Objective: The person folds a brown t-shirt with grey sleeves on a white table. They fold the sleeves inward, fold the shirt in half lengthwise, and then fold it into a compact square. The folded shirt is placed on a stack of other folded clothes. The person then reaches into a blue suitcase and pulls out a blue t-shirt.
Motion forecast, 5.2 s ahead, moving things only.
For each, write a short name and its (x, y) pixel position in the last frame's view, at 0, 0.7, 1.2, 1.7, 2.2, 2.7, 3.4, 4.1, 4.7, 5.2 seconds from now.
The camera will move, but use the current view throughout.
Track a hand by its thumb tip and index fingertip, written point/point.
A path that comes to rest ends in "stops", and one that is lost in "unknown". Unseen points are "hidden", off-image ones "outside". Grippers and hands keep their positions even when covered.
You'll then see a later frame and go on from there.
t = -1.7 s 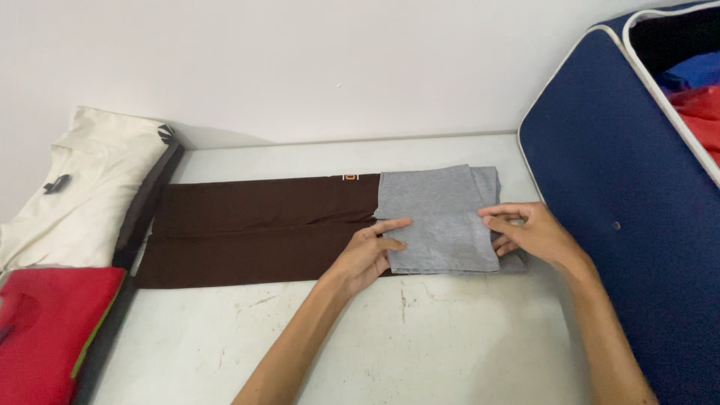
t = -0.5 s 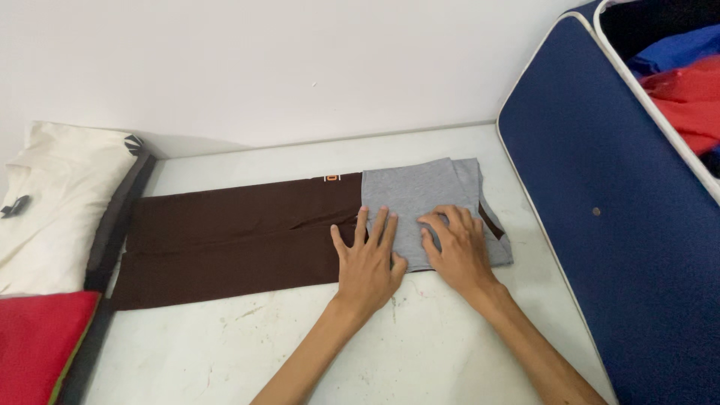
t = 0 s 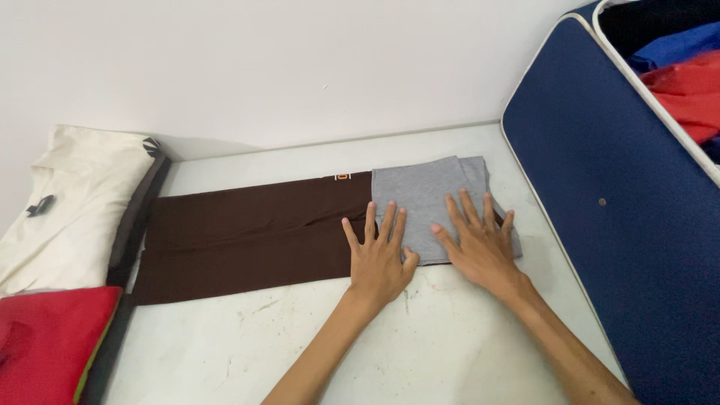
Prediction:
brown t-shirt with grey sleeves: (328, 230) (328, 230) (328, 230) (328, 230) (328, 230) (328, 230) (303, 226) (328, 230) (309, 236) (378, 233)
left hand: (408, 252)/(400, 210) (413, 239)/(392, 202) (317, 209)/(300, 187) (225, 226)/(206, 206) (225, 222)/(202, 201) (219, 224)/(193, 204) (184, 244)/(147, 234) (164, 219)/(168, 236) (172, 183)/(196, 185) (236, 171)/(246, 178)
right hand: (433, 230)/(448, 197) (417, 214)/(425, 183) (430, 202)/(439, 175) (430, 204)/(442, 175) (439, 206)/(453, 178) (422, 226)/(425, 193) (445, 205)/(461, 179) (412, 229)/(407, 207) (382, 228)/(381, 194) (385, 215)/(384, 196)

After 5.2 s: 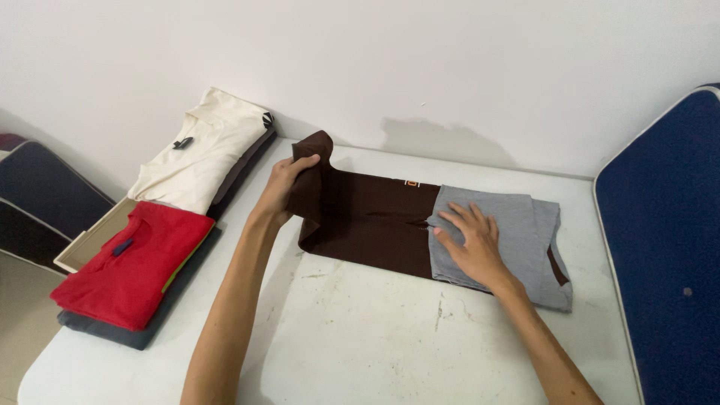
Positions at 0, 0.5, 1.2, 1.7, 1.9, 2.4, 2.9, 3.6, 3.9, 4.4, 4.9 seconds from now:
brown t-shirt with grey sleeves: (419, 231) (441, 238) (454, 238) (446, 238) (449, 237) (465, 236) (453, 227) (445, 231) (449, 235) (456, 232) (458, 237)
left hand: (315, 157)/(321, 165) (408, 173)/(411, 187) (474, 204)/(480, 192) (362, 174)/(367, 166) (377, 181)/(380, 173) (395, 193)/(400, 184) (399, 200)/(402, 176) (374, 182)/(378, 175) (383, 183)/(378, 181) (384, 182)/(377, 185) (386, 183)/(375, 187)
right hand: (436, 233)/(440, 215) (485, 208)/(469, 205) (509, 209)/(491, 223) (501, 225)/(510, 207) (499, 223)/(502, 198) (532, 239)/(537, 200) (510, 253)/(523, 210) (517, 250)/(525, 202) (518, 246)/(524, 201) (532, 247)/(531, 199) (549, 248)/(549, 204)

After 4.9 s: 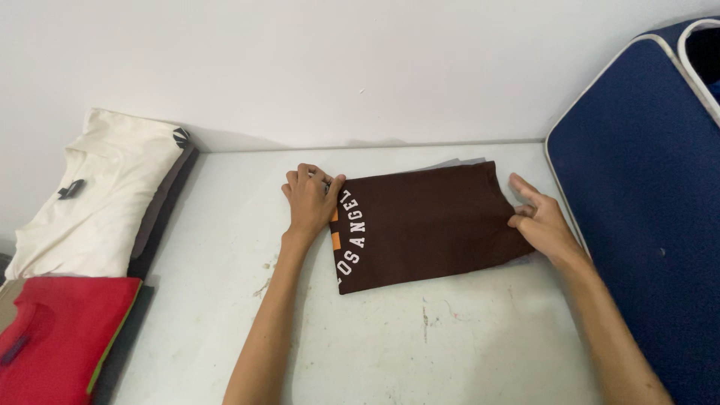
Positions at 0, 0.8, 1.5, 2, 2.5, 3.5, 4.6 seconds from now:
brown t-shirt with grey sleeves: (429, 226) (424, 226) (414, 232) (417, 232) (414, 230) (408, 230) (420, 224)
left hand: (343, 179)/(331, 185) (357, 190)/(353, 185) (369, 192)/(366, 177) (365, 182)/(361, 183) (364, 180)/(364, 176) (389, 212)/(369, 181) (376, 227)/(376, 187)
right hand: (517, 222)/(511, 176) (482, 179)/(477, 157) (471, 175)/(474, 178) (471, 174)/(473, 177) (443, 182)/(442, 168) (419, 220)/(409, 189) (460, 233)/(478, 205)

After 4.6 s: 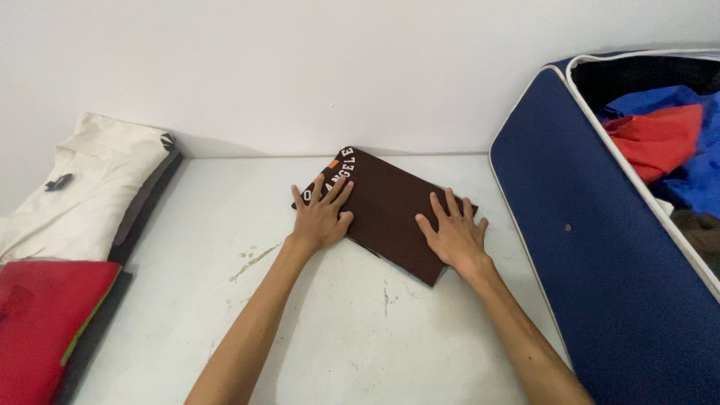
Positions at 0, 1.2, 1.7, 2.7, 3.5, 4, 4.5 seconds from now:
brown t-shirt with grey sleeves: (386, 214) (417, 232) (409, 228) (413, 222) (416, 209) (413, 233) (411, 242)
left hand: (348, 216)/(348, 183) (394, 183)/(378, 160) (390, 172)/(364, 151) (373, 192)/(364, 173) (386, 226)/(368, 201) (388, 296)/(362, 240) (376, 304)/(381, 275)
right hand: (420, 220)/(436, 198) (439, 181)/(440, 161) (438, 181)/(445, 158) (448, 176)/(447, 166) (454, 215)/(461, 198) (445, 270)/(463, 240) (410, 314)/(419, 281)

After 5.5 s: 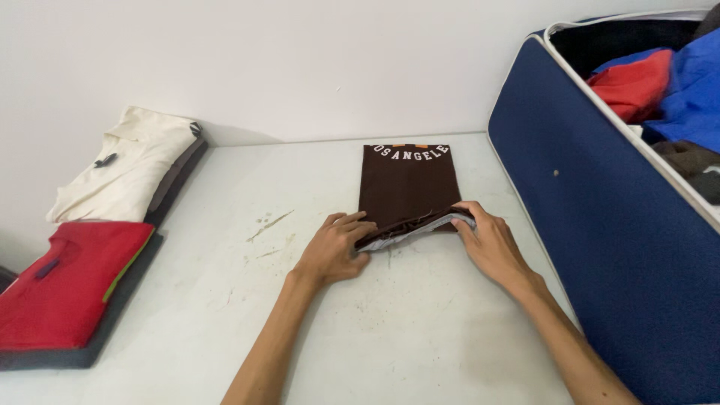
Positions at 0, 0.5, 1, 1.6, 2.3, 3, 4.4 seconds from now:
brown t-shirt with grey sleeves: (411, 194) (410, 195) (398, 204) (414, 219) (410, 238) (408, 242) (409, 231)
left hand: (363, 254)/(371, 225) (353, 220)/(356, 209) (337, 208)/(336, 210) (352, 189)/(358, 199) (365, 231)/(362, 221) (358, 223)/(353, 226) (358, 192)/(368, 181)
right hand: (456, 224)/(456, 212) (455, 215)/(453, 216) (439, 245)/(430, 228) (473, 194)/(455, 198) (444, 238)/(444, 211) (445, 237)/(440, 214) (461, 213)/(450, 196)

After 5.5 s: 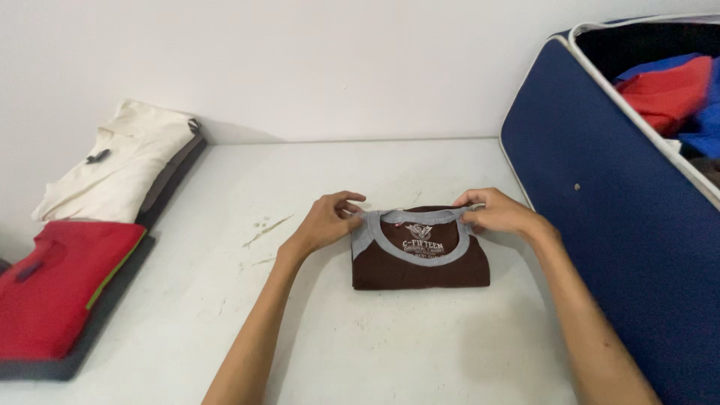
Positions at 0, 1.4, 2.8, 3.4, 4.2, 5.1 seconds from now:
brown t-shirt with grey sleeves: (419, 249) (416, 240) (408, 239) (408, 239) (412, 240) (404, 235)
left hand: (359, 217)/(361, 198) (353, 205)/(362, 195) (400, 229)/(392, 199) (399, 221)/(395, 199) (354, 216)/(346, 209) (348, 189)/(364, 197)
right hand: (463, 218)/(455, 211) (457, 213)/(452, 202) (415, 222)/(418, 201) (409, 226)/(416, 197) (448, 217)/(458, 227) (467, 184)/(451, 193)

